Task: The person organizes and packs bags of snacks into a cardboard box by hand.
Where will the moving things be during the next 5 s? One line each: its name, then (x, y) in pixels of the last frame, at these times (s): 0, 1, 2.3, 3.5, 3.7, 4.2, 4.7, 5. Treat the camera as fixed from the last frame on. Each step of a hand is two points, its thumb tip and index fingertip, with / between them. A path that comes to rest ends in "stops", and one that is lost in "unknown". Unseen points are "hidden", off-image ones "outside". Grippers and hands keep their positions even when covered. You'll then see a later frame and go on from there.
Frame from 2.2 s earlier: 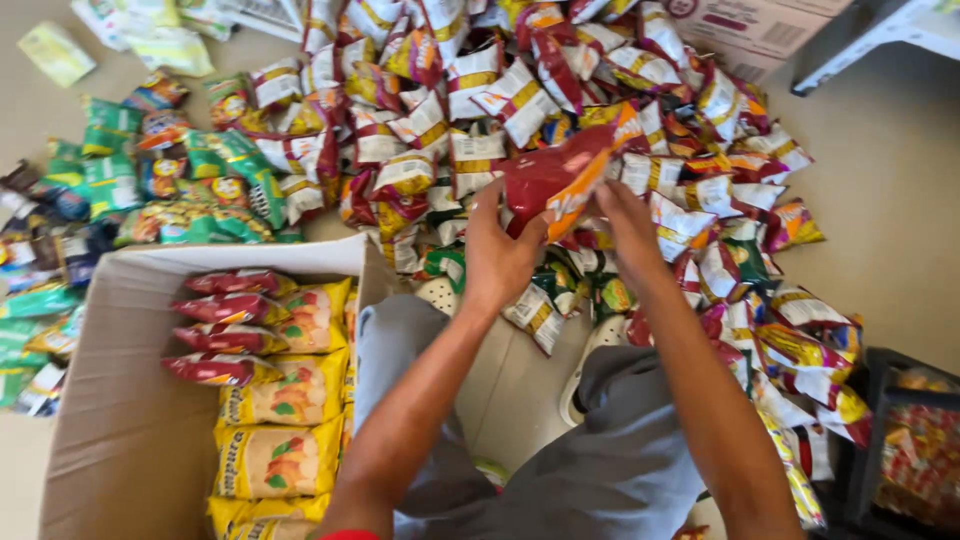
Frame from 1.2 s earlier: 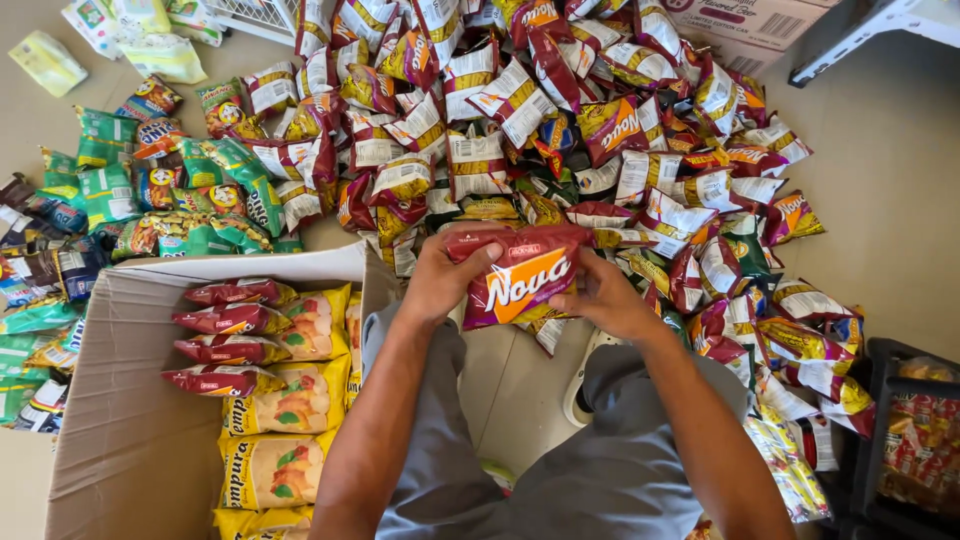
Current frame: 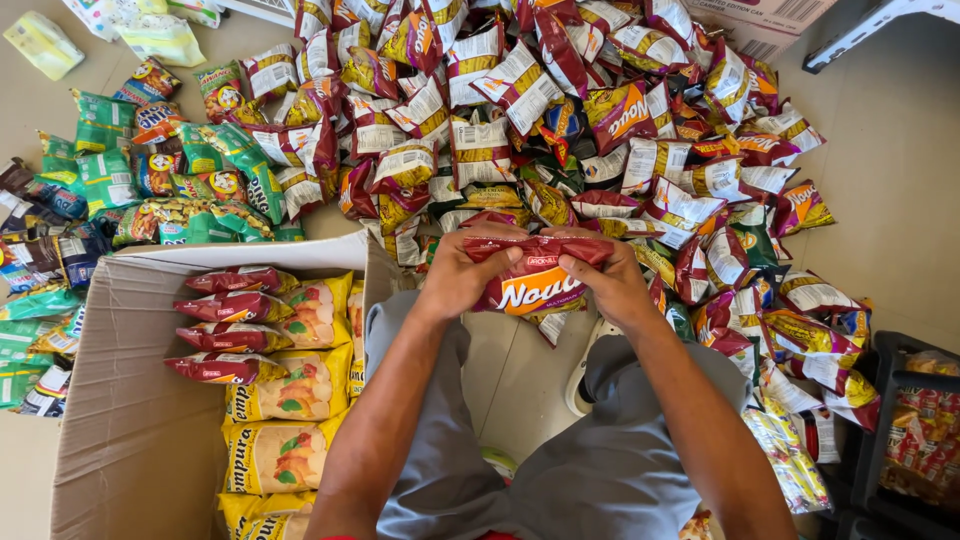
maroon Nova snack bag: (534, 273) (523, 277) (299, 388) (210, 422) (219, 415) (239, 399) (222, 402) (221, 403)
left hand: (517, 255)/(521, 240) (488, 251)/(481, 223) (305, 405)/(279, 356) (253, 435)/(262, 419) (255, 432)/(264, 418) (279, 419)/(283, 411) (227, 408)/(245, 413) (222, 410)/(246, 406)
right hand: (561, 260)/(551, 240) (555, 245)/(551, 231) (313, 313)/(320, 304) (237, 429)/(223, 406) (245, 421)/(231, 397) (276, 408)/(262, 390) (282, 390)/(274, 359) (285, 387)/(272, 357)

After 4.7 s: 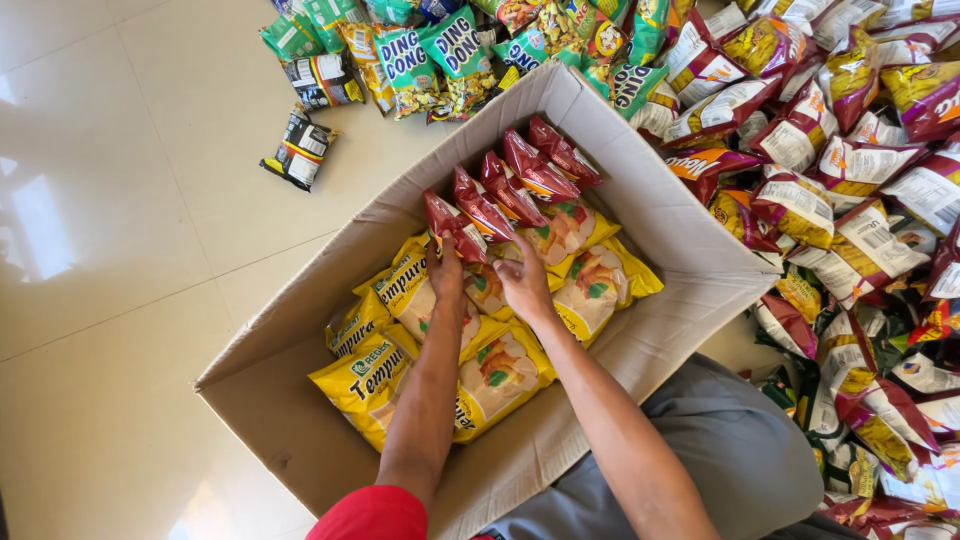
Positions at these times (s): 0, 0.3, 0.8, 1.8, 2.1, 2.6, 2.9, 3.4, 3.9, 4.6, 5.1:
maroon Nova snack bag: (454, 228) (454, 229) (453, 224) (429, 222) stops
maroon Nova snack bag: (787, 324) (787, 324) (787, 324) (787, 324) (787, 324) (785, 336) (768, 336) (817, 339) outside outside outside
left hand: (445, 231)/(436, 238) (441, 229)/(443, 234) (433, 233)/(448, 238) (755, 273)/(752, 271) (884, 336)/(872, 325) (761, 301)/(749, 280) (744, 302)/(738, 300) (772, 297)/(773, 295) outside (945, 495)/(944, 472) outside/(927, 517)
right hand: (498, 264)/(513, 232) (502, 265)/(514, 230) (508, 259)/(515, 237) (764, 328)/(802, 300) (896, 373)/(888, 359) (803, 365)/(805, 363) (778, 363)/(763, 361) (838, 386)/(827, 377) outside outside/(940, 505) outside

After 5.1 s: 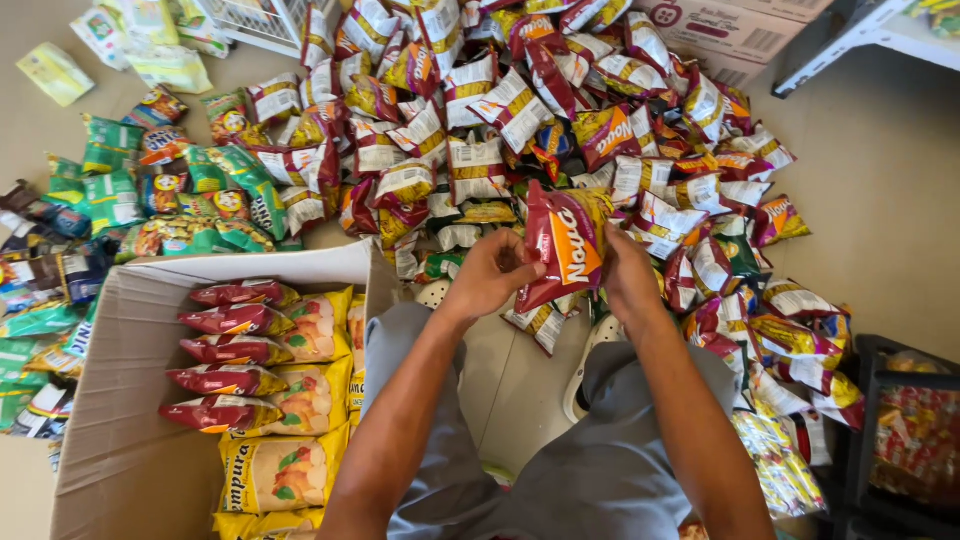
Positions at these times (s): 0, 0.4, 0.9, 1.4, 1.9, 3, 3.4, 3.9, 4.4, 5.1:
maroon Nova snack bag: (561, 246) (553, 257) (544, 254) (548, 276) (539, 282) (534, 282) (522, 281) (509, 277) (509, 280) (531, 278)
left hand: (541, 268)/(522, 265) (540, 263)/(502, 272) (515, 239)/(500, 243) (535, 267)/(505, 273) (526, 253)/(502, 271) (485, 223)/(480, 241) (457, 218)/(458, 236) (454, 216)/(457, 234) (457, 217)/(459, 233) (484, 228)/(480, 240)
right hand: (611, 226)/(594, 220) (606, 234)/(596, 223) (599, 234)/(588, 223) (603, 227)/(586, 226) (604, 234)/(589, 230) (604, 233)/(594, 229) (584, 240)/(579, 230) (564, 253)/(556, 244) (565, 251)/(557, 252) (579, 251)/(571, 238)

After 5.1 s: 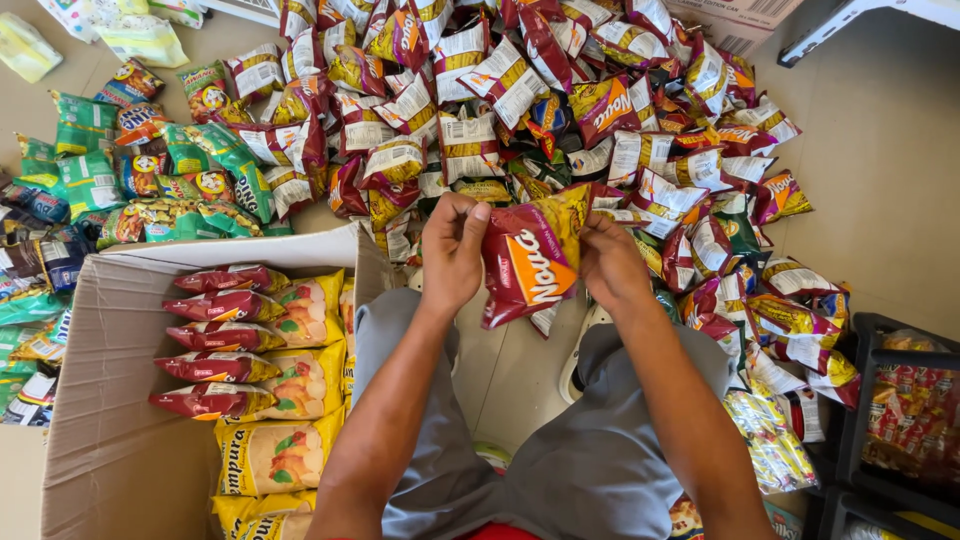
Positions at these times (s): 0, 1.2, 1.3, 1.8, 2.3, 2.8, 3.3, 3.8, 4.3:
maroon Nova snack bag: (533, 258) (554, 266) (554, 268) (566, 275) (541, 217) (508, 208) (399, 273) (32, 469) (215, 414)
left hand: (483, 207)/(479, 220) (527, 235)/(525, 245) (527, 240)/(521, 254) (545, 248)/(521, 263) (498, 215)/(493, 232) (459, 204)/(448, 220) (439, 269)/(422, 255) (153, 394)/(106, 387) (229, 439)/(272, 403)
right hand: (583, 229)/(575, 216) (623, 210)/(609, 216) (619, 210)/(609, 222) (614, 210)/(601, 211) (614, 214)/(591, 186) (576, 228)/(569, 229) (520, 252)/(598, 152) (208, 351)/(198, 331) (223, 380)/(224, 373)

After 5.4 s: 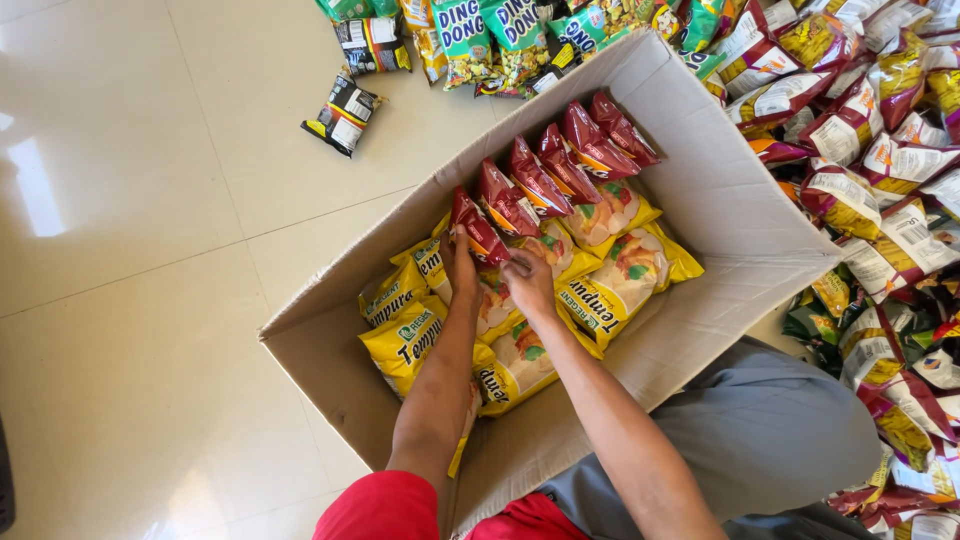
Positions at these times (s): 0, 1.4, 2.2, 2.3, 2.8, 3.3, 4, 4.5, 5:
maroon Nova snack bag: (480, 229) (473, 227) (454, 228) (466, 230) (485, 228) stops
maroon Nova snack bag: (871, 354) (871, 354) (871, 354) (871, 354) (871, 354) (871, 354) (879, 349) (918, 357) outside
left hand: (456, 227)/(446, 228) (487, 208)/(439, 214) (410, 235)/(432, 204) (437, 225)/(433, 217) outside outside (922, 367)/(899, 337) outside outside
right hand: (504, 266)/(507, 249) (507, 269)/(521, 239) (589, 255)/(589, 243) (664, 257)/(661, 240) outside outside (902, 403)/(874, 393) (923, 404)/(902, 390) outside

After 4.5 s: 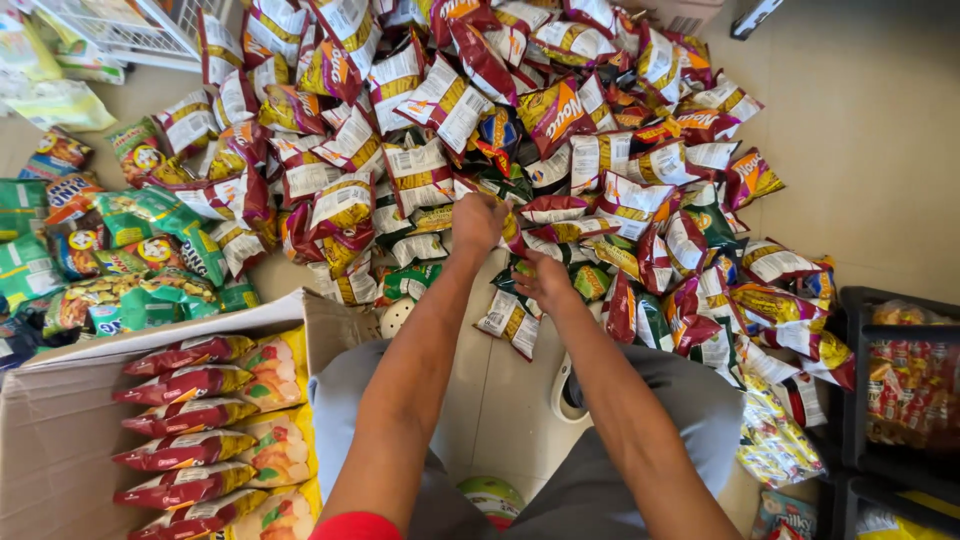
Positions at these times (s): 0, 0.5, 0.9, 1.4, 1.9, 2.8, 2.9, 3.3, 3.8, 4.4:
maroon Nova snack bag: (507, 225) (495, 173) (495, 222) (509, 272) (521, 329) (519, 355) (520, 360) (522, 367) (524, 367) (537, 363)
left hand: (507, 207)/(495, 209) (451, 240)/(448, 219) (429, 306)/(417, 280) (439, 364)/(445, 318) (447, 352)/(450, 328) (450, 359)/(445, 375) (454, 362)/(442, 380) (457, 367)/(444, 385) (453, 366)/(441, 385) (463, 363)/(453, 385)
right hand: (532, 251)/(525, 251) (553, 249)/(545, 245) (573, 293)/(567, 285) (606, 312)/(575, 291) (580, 343)/(567, 313) (571, 338)/(566, 316) (569, 338)/(566, 314) (570, 331)/(573, 318) (584, 316)/(587, 316) (591, 301)/(589, 307)

